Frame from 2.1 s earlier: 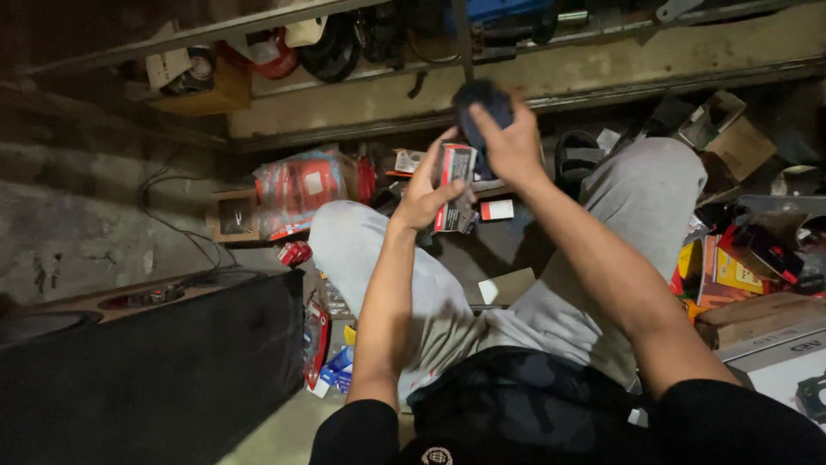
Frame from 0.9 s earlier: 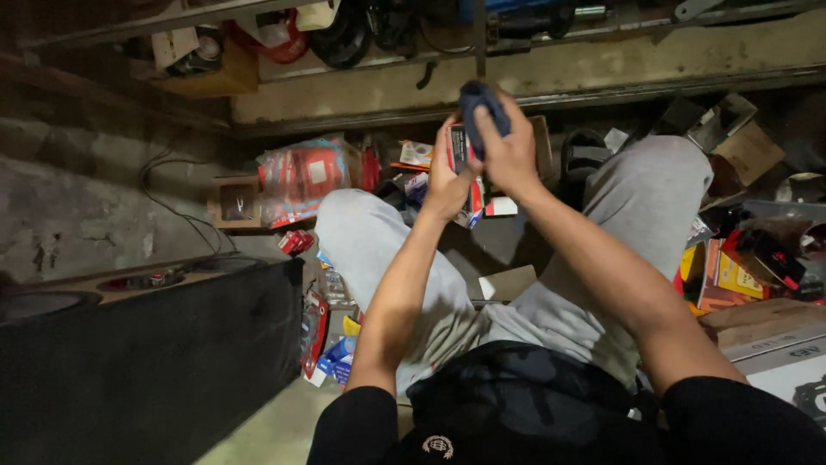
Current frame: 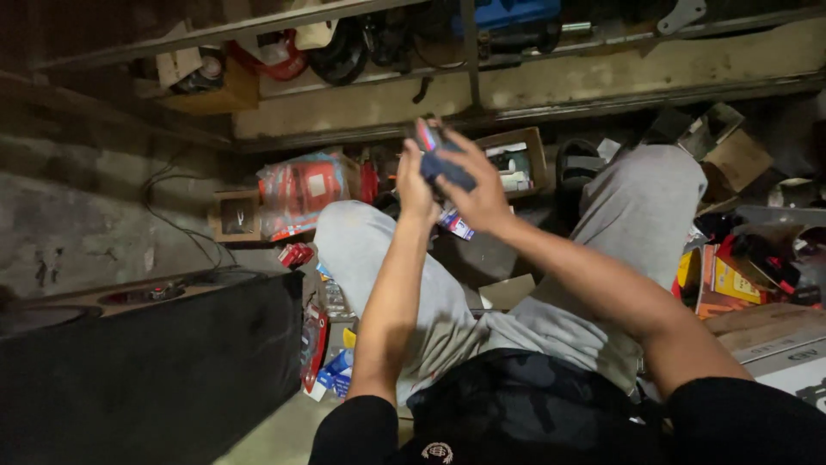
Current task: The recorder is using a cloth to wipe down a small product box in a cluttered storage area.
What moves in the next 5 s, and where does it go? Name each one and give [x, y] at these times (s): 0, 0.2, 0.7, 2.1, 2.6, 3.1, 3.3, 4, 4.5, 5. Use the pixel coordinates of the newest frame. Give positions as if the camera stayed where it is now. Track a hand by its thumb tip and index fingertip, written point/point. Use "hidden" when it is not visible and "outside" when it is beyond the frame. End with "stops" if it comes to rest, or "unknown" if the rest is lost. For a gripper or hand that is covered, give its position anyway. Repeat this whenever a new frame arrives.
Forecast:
small black, red and white product box: [431, 149] [431, 148] [439, 164] [452, 173] [427, 147] [417, 158] [416, 156] [451, 174] [453, 173] [445, 171]
dark blue cloth: [447, 168] [443, 171] [464, 156] [481, 132] [443, 162] [459, 149] [445, 170] [474, 135] [483, 128] [472, 135]
left hand: [409, 143]/[427, 132] [403, 144]/[424, 134] [436, 143]/[434, 126] [435, 149]/[449, 139] [401, 142]/[414, 126] [384, 145]/[410, 129] [382, 145]/[414, 134] [427, 147]/[452, 148] [426, 146]/[454, 149] [419, 145]/[446, 146]
right hand: [447, 172]/[448, 142] [437, 178]/[436, 146] [464, 155]/[468, 135] [475, 130]/[475, 117] [441, 171]/[443, 143] [454, 159]/[454, 131] [441, 183]/[436, 157] [464, 143]/[467, 117] [478, 126]/[483, 104] [473, 134]/[478, 110]

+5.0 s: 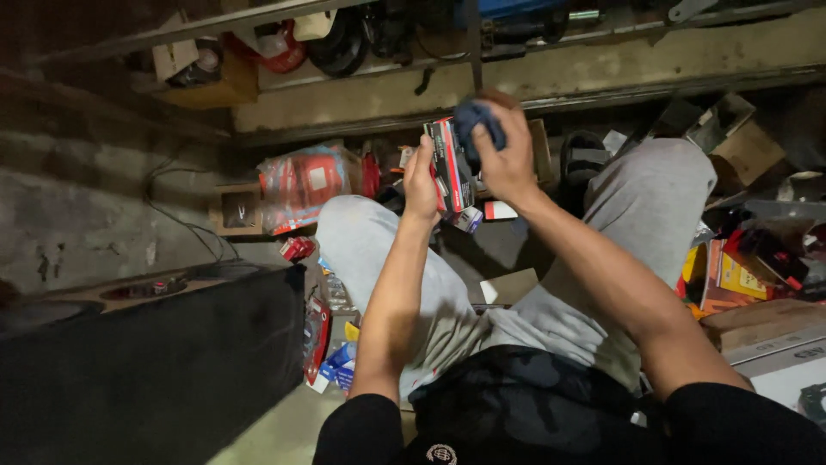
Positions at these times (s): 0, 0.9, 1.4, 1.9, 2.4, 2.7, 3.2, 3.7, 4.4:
small black, red and white product box: [449, 165] [407, 146] [457, 171] [449, 157] [449, 151] [440, 154] [440, 159] [449, 162] [436, 147]
dark blue cloth: [476, 128] [451, 163] [478, 128] [494, 112] [485, 132] [478, 147] [473, 151] [474, 135] [480, 129]
left hand: [422, 139]/[449, 139] [373, 140]/[400, 132] [435, 144]/[459, 146] [433, 143]/[433, 127] [466, 164]/[445, 121] [469, 172]/[443, 127] [461, 170]/[443, 130] [468, 176]/[443, 140] [453, 165]/[426, 124]
right hand: [478, 127]/[482, 102] [450, 157]/[449, 139] [467, 137]/[470, 111] [492, 106]/[498, 89] [488, 126]/[485, 104] [474, 150]/[469, 123] [465, 156]/[463, 130] [463, 146]/[464, 123] [470, 135]/[476, 113]

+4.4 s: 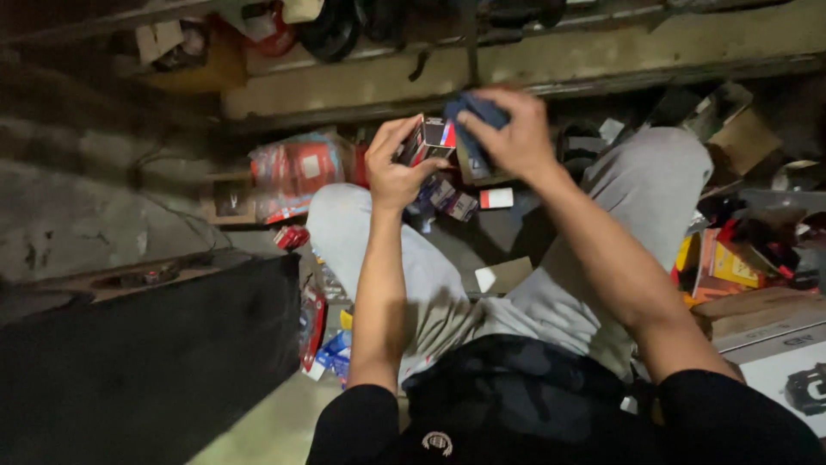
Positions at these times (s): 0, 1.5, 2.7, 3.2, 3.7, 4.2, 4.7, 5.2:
small black, red and white product box: [429, 141] [438, 154] [460, 178] [435, 141] [413, 151] [471, 181] [447, 185] [469, 171]
dark blue cloth: [474, 121] [452, 170] [496, 120] [452, 150] [459, 154] [490, 123] [457, 159] [483, 130]
left hand: [447, 159]/[418, 117] [416, 128]/[431, 108] [450, 146]/[459, 119] [405, 134]/[413, 109] [375, 139]/[409, 115] [454, 151]/[481, 151] [419, 144]/[452, 147] [445, 149]/[470, 147]
right hand: [463, 128]/[469, 105] [442, 176]/[440, 151] [486, 110]/[492, 93] [450, 157]/[451, 127] [457, 162]/[451, 134] [474, 132]/[478, 109] [446, 172]/[449, 139] [475, 134]/[479, 111]

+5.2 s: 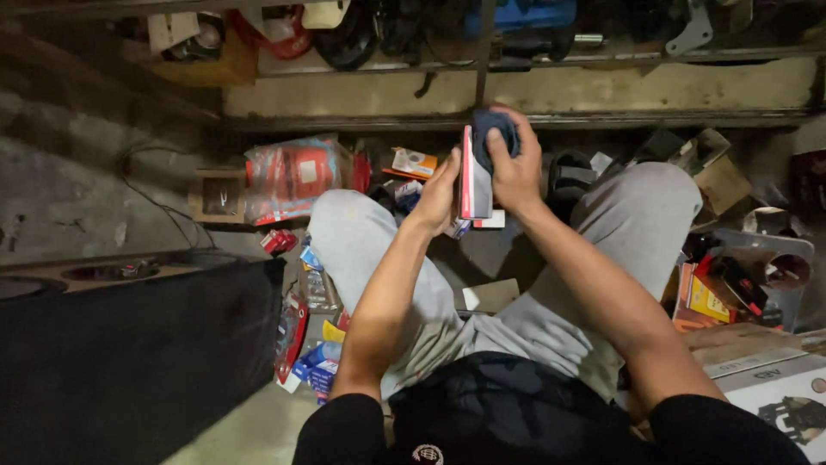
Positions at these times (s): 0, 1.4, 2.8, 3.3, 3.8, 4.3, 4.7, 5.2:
small black, red and white product box: [475, 174] [415, 142] [408, 153] [460, 185] [417, 174] [396, 150] [447, 173] [451, 163]
dark blue cloth: [494, 134] [441, 182] [431, 181] [489, 120] [429, 163] [413, 180] [455, 133] [457, 136]
left hand: [453, 150]/[479, 150] [393, 134]/[394, 110] [387, 150]/[393, 133] [469, 179]/[455, 138] [394, 139]/[397, 127] [364, 132]/[378, 126] [430, 144]/[440, 121] [421, 137]/[429, 114]
right hand: [486, 138]/[491, 115] [434, 197]/[433, 168] [432, 188]/[423, 157] [481, 112]/[486, 97] [432, 163]/[431, 138] [409, 202]/[399, 174] [451, 139]/[454, 112] [455, 143]/[462, 112]

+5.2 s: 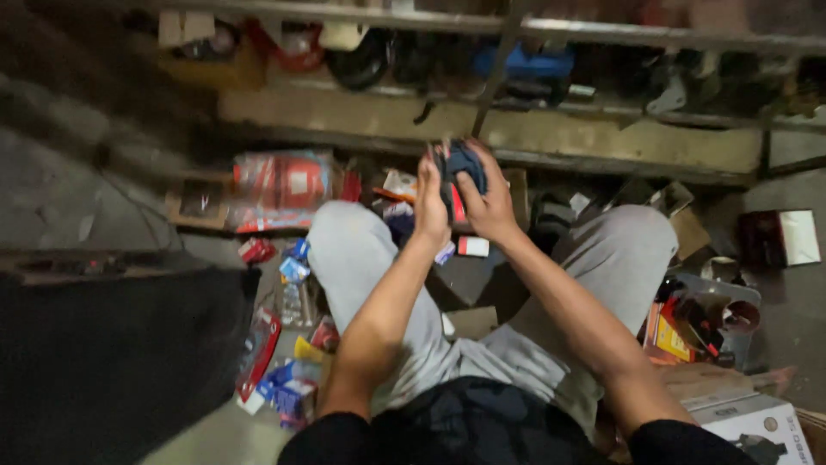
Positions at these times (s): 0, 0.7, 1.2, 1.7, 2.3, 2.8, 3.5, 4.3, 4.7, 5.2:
small black, red and white product box: [454, 194] [465, 210] [465, 203] [467, 202] [448, 191] [452, 186] [470, 225] [456, 206] [473, 213] [469, 195]
dark blue cloth: [465, 169] [487, 187] [501, 179] [499, 177] [499, 187] [502, 179] [482, 195] [475, 184] [506, 177] [494, 178]
left hand: [428, 167]/[436, 147] [453, 187]/[476, 181] [472, 214]/[465, 177] [461, 199]/[457, 162] [435, 182]/[425, 169] [442, 181]/[424, 174] [458, 198]/[457, 170] [451, 184]/[449, 162] [479, 212]/[479, 187] [457, 183]/[460, 173]
right hand: [462, 176]/[470, 147] [482, 197]/[488, 167] [493, 182]/[487, 164] [497, 180]/[498, 153] [486, 195]/[497, 166] [508, 172]/[512, 154] [476, 194]/[475, 173] [473, 192]/[480, 170] [496, 176]/[506, 157] [486, 183]/[499, 159]

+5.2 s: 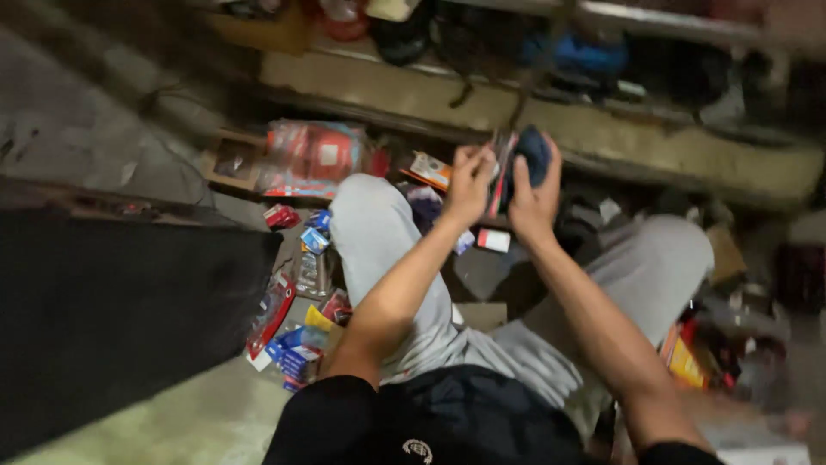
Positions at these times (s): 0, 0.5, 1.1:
small black, red and white product box: [499, 172] [450, 141] [500, 169]
dark blue cloth: [530, 154] [482, 175] [516, 111]
left hand: [490, 157]/[493, 148] [466, 135]/[445, 123] [480, 141]/[504, 127]
right hand: [521, 158]/[538, 135] [482, 173]/[486, 149] [534, 122]/[526, 100]

